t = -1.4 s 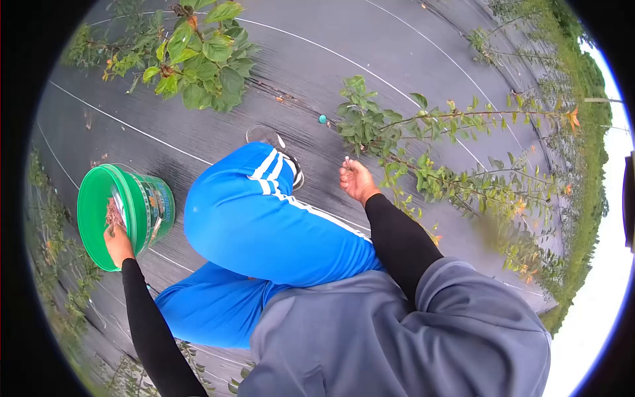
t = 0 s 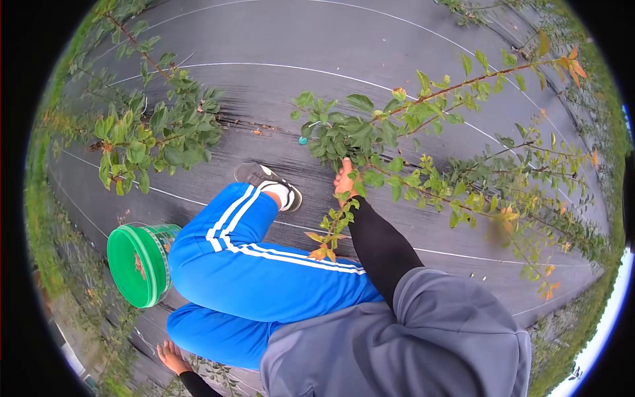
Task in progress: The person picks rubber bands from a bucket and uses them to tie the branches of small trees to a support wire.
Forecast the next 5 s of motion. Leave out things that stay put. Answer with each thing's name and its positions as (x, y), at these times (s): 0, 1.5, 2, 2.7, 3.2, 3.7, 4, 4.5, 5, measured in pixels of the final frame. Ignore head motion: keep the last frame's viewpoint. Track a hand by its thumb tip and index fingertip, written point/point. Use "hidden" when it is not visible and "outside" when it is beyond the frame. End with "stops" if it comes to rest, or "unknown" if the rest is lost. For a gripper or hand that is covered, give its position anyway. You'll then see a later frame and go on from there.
left hand: (163, 345)/(158, 344) (360, 203)/(363, 182) (330, 216)/(336, 197) (349, 220)/(341, 202) (351, 223)/(344, 207) (346, 221)/(340, 207) (348, 222)/(343, 205) (356, 225)/(355, 204) (386, 251)/(387, 228)
right hand: (346, 159)/(344, 167) (398, 165)/(395, 166) (384, 146)/(382, 149) (384, 146)/(382, 149) (398, 152)/(394, 157) (356, 122)/(356, 123) (353, 127)/(357, 125) (380, 114)/(373, 111) (348, 156)/(349, 157)

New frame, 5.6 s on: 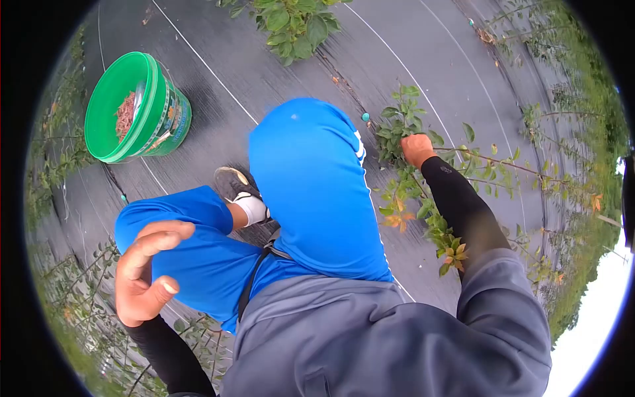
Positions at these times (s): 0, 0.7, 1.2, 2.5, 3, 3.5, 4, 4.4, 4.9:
small bunch of pink clips: hidden hidden hidden hidden (358, 79) (215, 126) (138, 174) (121, 107) hidden
left hand: (180, 290)/(176, 236) (132, 186)/(146, 155) (146, 193)/(158, 161) (167, 180)/(185, 149) (138, 122)/(181, 94) (167, 204)/(180, 185) (122, 166)/(123, 150) (120, 107)/(122, 101) (132, 109)/(131, 115)
right hand: (409, 148)/(409, 148) (409, 148)/(410, 149) (407, 147)/(409, 149) (404, 152)/(403, 151) (370, 87)/(366, 77) (183, 269)/(158, 261) (125, 246)/(108, 178) (438, 41)/(419, 29) (403, 171)/(400, 173)

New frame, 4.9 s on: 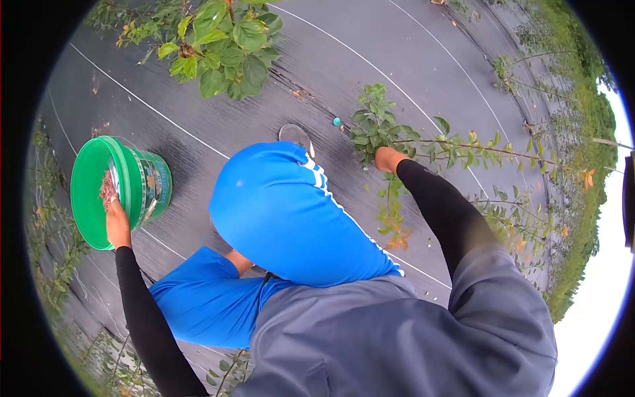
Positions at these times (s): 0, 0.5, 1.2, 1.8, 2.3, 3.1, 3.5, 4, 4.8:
small pink clip: hidden hidden hidden hidden hidden (386, 135) (216, 167) (86, 219) hidden
left hand: (113, 197)/(114, 200) (112, 198)/(114, 198) (112, 199)/(111, 199) (112, 198)/(112, 203) (112, 200)/(114, 203) (123, 203)/(127, 184) (175, 279)/(202, 245) (64, 241)/(64, 232) (364, 95)/(353, 84)
right hand: (387, 167)/(384, 169) (379, 150)/(380, 147) (376, 152)/(375, 147) (376, 150)/(377, 148) (382, 153)/(382, 151) (393, 141)/(393, 129) (221, 288)/(195, 280) (404, 84)/(400, 68) (392, 122)/(393, 124)

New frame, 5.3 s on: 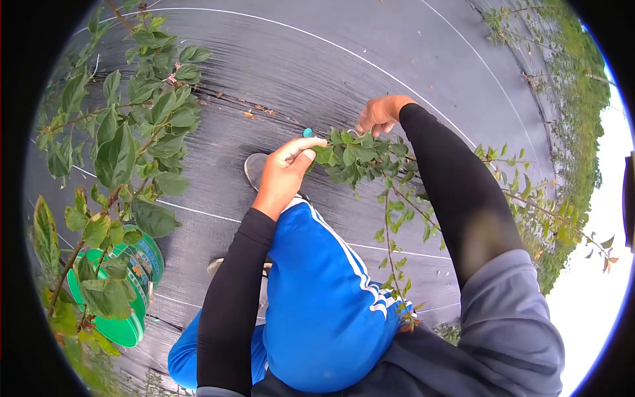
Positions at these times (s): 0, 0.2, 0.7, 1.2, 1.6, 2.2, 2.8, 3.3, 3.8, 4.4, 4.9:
white wire tie: (353, 132) (344, 139) (344, 140) (348, 169) hidden hidden (431, 122) (450, 117) (471, 112) (471, 112) (432, 183)
left hand: (314, 152)/(322, 143) (293, 174)/(297, 162) (280, 177)/(283, 164) (274, 150)/(276, 142) (291, 136)/(296, 129) (349, 124)/(350, 117) (251, 237)/(238, 201) (242, 294)/(231, 274) (220, 306)/(209, 291) (196, 302)/(187, 287) (184, 312)/(168, 295)
right hand: (362, 130)/(364, 132) (355, 141)/(353, 145) (341, 133)/(341, 137) (362, 156)/(361, 157) (343, 203)/(343, 204) (312, 113)/(314, 114) (465, 94)/(470, 107) unknown

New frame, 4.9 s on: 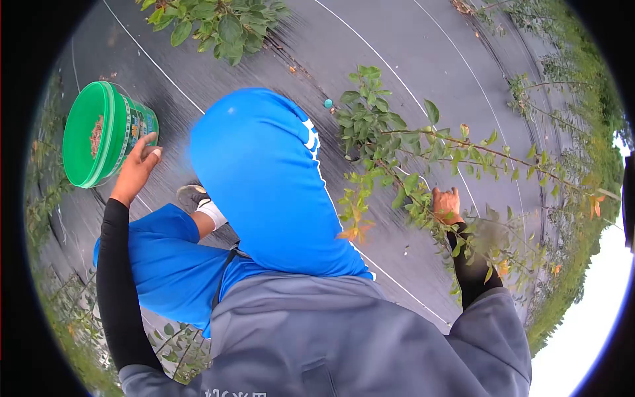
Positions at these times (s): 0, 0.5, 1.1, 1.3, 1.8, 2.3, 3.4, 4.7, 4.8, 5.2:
white wire tie: (417, 178) (349, 215) (336, 226) (347, 182) hidden hidden (117, 277) (101, 353) (94, 342) (52, 266)
left hand: (156, 153)/(155, 135) (145, 169)/(145, 142) (123, 201)/(115, 165) (123, 203)/(114, 165) (119, 207)/(109, 170) (113, 209)/(102, 175) (75, 189)/(75, 183) (66, 313)/(62, 310) (67, 321)/(61, 303) (149, 296)/(152, 288)
right hand: (438, 198)/(438, 196) (351, 228)/(355, 226) (342, 182)/(340, 187) (356, 196)/(358, 195) (358, 221)/(362, 220) (358, 242)/(363, 239) (262, 315)/(257, 303) (185, 315)/(210, 310) (187, 279)/(195, 278) (54, 202)/(61, 196)

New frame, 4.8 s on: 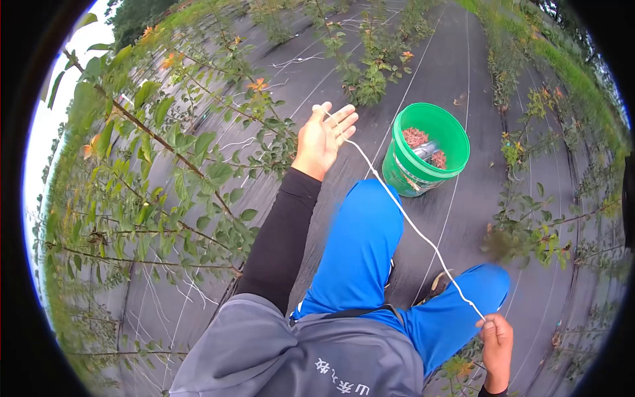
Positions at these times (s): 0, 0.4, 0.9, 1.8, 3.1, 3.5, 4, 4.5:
white wire tie: (410, 221) (405, 131) (294, 116) stops
left hand: (318, 106)/(334, 103) (317, 225)/(314, 221) (311, 200)/(305, 179) unknown
right hand: (486, 323)/(482, 326) (494, 201)/(488, 203) (577, 258)/(600, 123) unknown

